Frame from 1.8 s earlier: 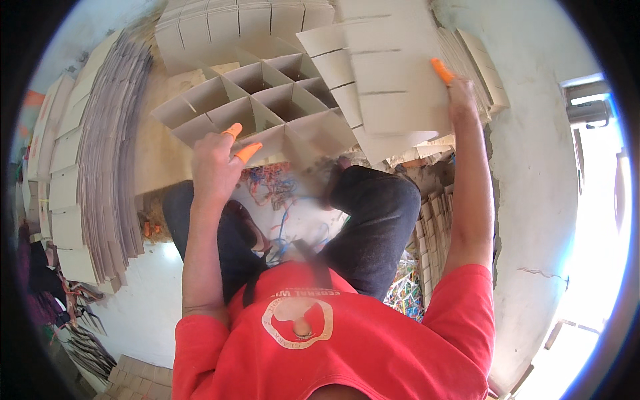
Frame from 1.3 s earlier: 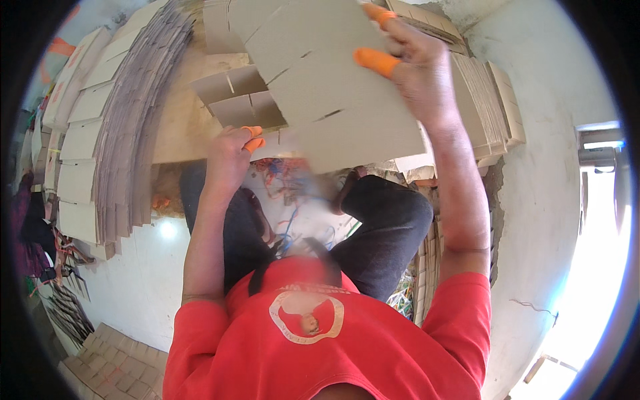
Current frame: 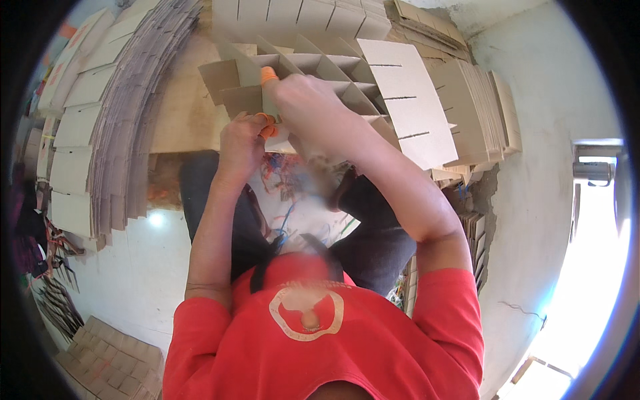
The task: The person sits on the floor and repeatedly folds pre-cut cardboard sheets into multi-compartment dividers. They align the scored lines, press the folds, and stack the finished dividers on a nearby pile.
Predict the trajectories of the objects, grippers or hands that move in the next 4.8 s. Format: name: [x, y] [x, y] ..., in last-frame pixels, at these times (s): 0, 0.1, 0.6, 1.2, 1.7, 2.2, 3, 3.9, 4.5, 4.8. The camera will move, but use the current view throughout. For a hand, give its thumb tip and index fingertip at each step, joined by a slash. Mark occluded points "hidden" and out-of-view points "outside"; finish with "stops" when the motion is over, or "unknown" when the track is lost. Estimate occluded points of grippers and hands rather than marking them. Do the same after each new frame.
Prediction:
cardboard divider grid: [320, 85] [327, 84] [326, 85] [308, 99] [316, 85] [340, 87] [106, 59] stops
short slotted cardboard sheet: [408, 100] [408, 100] [408, 100] [408, 100] [415, 98] [493, 129] [430, 58] [435, 51] [443, 51] [440, 46]
long slotted cardboard strip: hidden hidden hidden hidden hidden hidden [299, 22] [314, 20] [310, 55] [329, 64]
left hand: [262, 133]/[269, 125] [260, 136]/[270, 126] [263, 132]/[266, 126] [277, 134]/[287, 95] [307, 74]/[337, 34] [316, 75]/[319, 69] [238, 48]/[228, 24] [333, 15]/[339, 12] [348, 63]/[352, 64] [363, 76]/[371, 74]
right hand: [286, 110]/[282, 97] [284, 95]/[274, 82] [294, 119]/[290, 98] [350, 107]/[356, 87] [434, 102]/[440, 96] [492, 156]/[490, 145] [450, 82]/[462, 70] [445, 92]/[460, 82] [444, 87]/[457, 74] [422, 83]/[440, 65]

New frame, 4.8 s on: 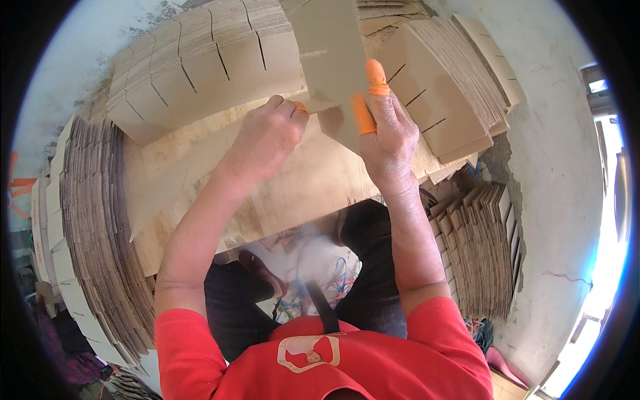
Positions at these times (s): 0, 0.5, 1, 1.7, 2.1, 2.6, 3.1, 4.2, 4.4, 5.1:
short slotted cardboard sheet: [330, 65] [312, 65] [308, 41] [301, 44] [301, 46] [291, 52] [304, 51] [299, 48] [304, 55] [336, 125]
long slotted cardboard strip: [225, 155] [235, 168] [276, 169] [273, 172] [278, 170] [273, 180] [276, 177] [276, 202] [289, 222] [306, 222]
long slotted cardboard strip: hidden hidden [194, 87] [186, 94] [187, 99] [183, 104] [257, 137] [247, 160] [259, 185] [291, 197]
long slotted cardboard strip: hidden hidden hidden hidden hidden hidden [162, 97] [177, 106] [172, 116] [269, 131]
left hand: [284, 128]/[291, 121] [304, 146]/[310, 135] [232, 62]/[226, 40] [232, 57]/[229, 53] [237, 65]/[240, 53] [244, 66]/[255, 60] [279, 81]/[262, 68] [236, 57]/[242, 56] [231, 59]/[235, 57] [283, 162]/[267, 111]
right hand: [360, 103]/[372, 65] [351, 128]/[344, 77] [354, 135]/[360, 77] [349, 133]/[355, 78] [352, 133]/[355, 79] [346, 141]/[334, 86] [349, 138]/[339, 88] [361, 153]/[344, 100] [368, 168]/[354, 116] [375, 162]/[361, 130]

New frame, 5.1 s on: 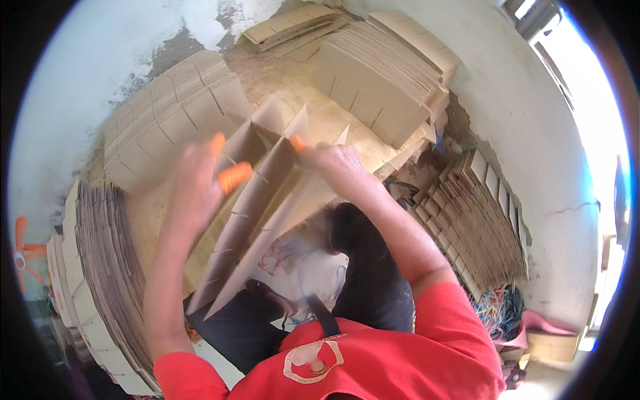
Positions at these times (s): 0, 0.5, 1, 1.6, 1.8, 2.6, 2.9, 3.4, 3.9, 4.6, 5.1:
short slotted cardboard sheet: [280, 143] [301, 150] [300, 146] hidden hidden hidden hidden [260, 119] [258, 126] [277, 127] [268, 129]
long slotted cardboard strip: [277, 225] [286, 208] [283, 210] [277, 218] [277, 216] [258, 232] [258, 232] [258, 232] [267, 215] [265, 208] [255, 216]
long slotted cardboard strip: [250, 200] [257, 193] [252, 196] [230, 222] [230, 222] [230, 222] [230, 222] [230, 222] [230, 222] [230, 222] [236, 189]
long slotted cardboard strip: [230, 160] [220, 179] [216, 191] [202, 203] [202, 203] [197, 203] [197, 193] [197, 189] [182, 210] stops
short slotted cardboard sheet: [365, 95] [365, 95] [363, 95] [288, 117] [278, 130] [262, 144] [264, 154] [258, 160] [261, 162] [261, 156] [251, 161]
left hand: [243, 179]/[223, 145] [229, 261]/[223, 241] [237, 252]/[225, 234] [249, 240]/[242, 230] [251, 240]/[245, 232] [208, 168]/[199, 165] [212, 168]/[205, 170] [210, 163]/[202, 163] [256, 213]/[250, 210] [255, 204]/[247, 206] [233, 185]/[228, 185]
right hand: [323, 164]/[303, 141] [375, 106]/[373, 88] [403, 89]/[403, 86] [371, 93]/[367, 62] [353, 117]/[344, 87] [338, 139]/[328, 113] [329, 152]/[314, 128] [310, 163]/[286, 141] [311, 171]/[280, 138] [323, 172]/[293, 147] [328, 178]/[296, 151]

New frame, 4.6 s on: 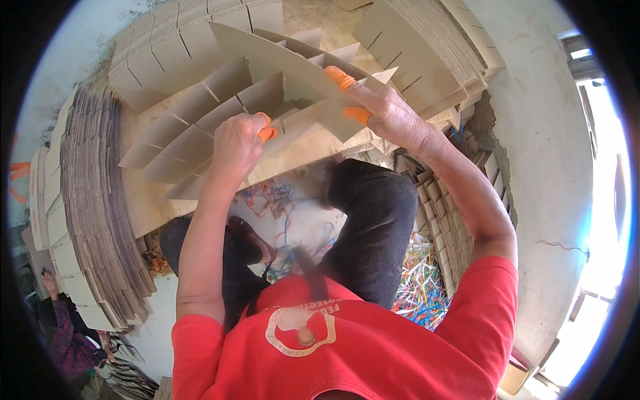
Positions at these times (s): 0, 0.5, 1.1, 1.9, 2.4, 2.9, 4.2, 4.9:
short slotted cardboard sheet: [315, 55] [302, 56] [303, 54] [317, 69] [322, 77] [331, 90] hidden [314, 66]
long slotted cardboard strip: [280, 135] [270, 139] [270, 139] [270, 139] [269, 150] [288, 145] [254, 164] [262, 151]
long slotted cardboard strip: [225, 115] [253, 107] [254, 103] [245, 126] [238, 124] [253, 120] [200, 147] [224, 125]
long slotted cardboard strip: [195, 105] [195, 105] [195, 105] [187, 120] [210, 109] [209, 106] [174, 125] [196, 109]
short slotted cardboard sheet: [295, 75] [283, 77] [288, 78] [274, 81] [278, 99] [289, 109] hidden [286, 86]
short slotted cardboard sheet: hidden hidden hidden [406, 63] [406, 63] [402, 61] [247, 75] [247, 115]
left hand: [267, 130]/[258, 130] [247, 106]/[242, 104] [240, 102]/[236, 102] [246, 106]/[242, 100] [214, 84]/[211, 83] [290, 75]/[286, 43] [241, 158]/[243, 148] [245, 153]/[244, 142]
right hand: [352, 114]/[329, 78] [356, 121]/[334, 82] [347, 105]/[316, 76] [352, 125]/[326, 89] [336, 133]/[312, 109] [435, 71]/[441, 54] [322, 77]/[306, 40] [300, 149]/[277, 121]

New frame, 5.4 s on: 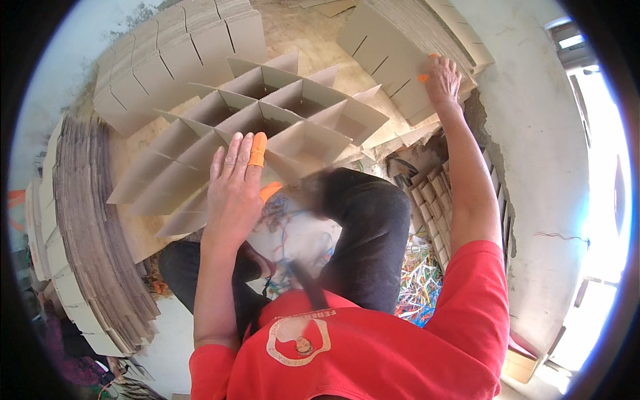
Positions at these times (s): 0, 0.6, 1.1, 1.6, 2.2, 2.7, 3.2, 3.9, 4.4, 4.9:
short slotted cardboard sheet: [308, 92] [304, 89] hidden hidden hidden [284, 86] [291, 80] [311, 91] [304, 90] hidden
long slotted cardboard strip: [275, 155] [250, 172] [222, 193] [222, 194] [225, 195] [226, 191] [237, 184] [271, 161] [251, 173] [212, 208]
long slotted cardboard strip: [240, 125] [220, 139] [195, 165] [170, 186] [172, 185] [178, 179] [211, 144] [240, 125] [224, 140] [157, 198]
long slotted cardboard strip: [210, 110] [191, 124] [166, 149] [143, 174] [145, 173] [148, 173] [184, 133] [210, 110] [190, 128] [131, 190]
short slotted cardboard sheet: [215, 138] [231, 143] [230, 140] hidden hidden [226, 118] [234, 131] [235, 142] [235, 142] hidden
short slotted cardboard sheet: [385, 65] [384, 43] [266, 73] [177, 143] [181, 141] [184, 171] [185, 168] [200, 176] [199, 172] hidden
short slotted cardboard sheet: hidden hidden hidden hidden hidden [370, 75] [370, 75] [386, 62] [361, 42] [115, 221]
left hand: [271, 184]/[260, 138] [199, 202]/[176, 182] [197, 208]/[185, 196] [194, 204]/[191, 199] [196, 202]/[192, 197] [200, 201]/[195, 197] [198, 198]/[195, 192] [190, 204]/[187, 193] [188, 213]/[173, 201] [184, 218]/[180, 209]
right hand: [424, 69]/[433, 57] [424, 53]/[426, 53] [329, 54]/outside [241, 128]/[214, 80] [239, 129]/[210, 81] [237, 171]/[201, 143] [240, 176]/[208, 160] [425, 68]/[433, 56] [390, 10]/outside [181, 171]/[155, 131]

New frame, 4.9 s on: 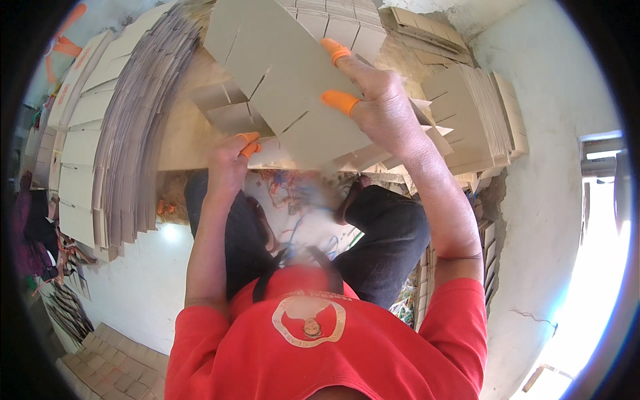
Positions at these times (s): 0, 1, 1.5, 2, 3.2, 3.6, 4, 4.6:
short slotted cardboard sheet: hidden hidden [394, 89] [410, 104] hidden hidden hidden hidden
long slotted cardboard strip: [280, 153] [273, 151] [278, 153] [325, 145] hidden hidden hidden hidden
long slotted cardboard strip: [235, 117] [234, 114] [235, 119] [304, 110] hidden hidden hidden hidden
long slotted cardboard strip: [218, 95] [213, 95] [211, 99] [284, 82] hidden hidden hidden hidden
short slotted cardboard sheet: hidden hidden [329, 86] [323, 108] hidden hidden hidden hidden
short slotted cardboard sheet: [285, 80] [259, 89] [249, 100] [231, 88] hidden hidden hidden hidden
short slotted cardboard sheet: [458, 120] [458, 120] [458, 120] [458, 120] [458, 120] [458, 120] [469, 114] [456, 47]
left hand: [254, 146]/[255, 137] [260, 142]/[261, 133] [263, 144]/[262, 134] [273, 134]/[272, 94] [92, 139]/[81, 124] [255, 120]/[253, 100] [301, 109]/[303, 95] [329, 33]/[331, 14]
right hand: [325, 96]/[327, 57] [305, 107]/[291, 68] [289, 129]/[273, 96] [338, 66]/[353, 44] [456, 135]/[456, 125] [473, 139]/[491, 128] [486, 139]/[493, 137] [456, 95]/[466, 94]

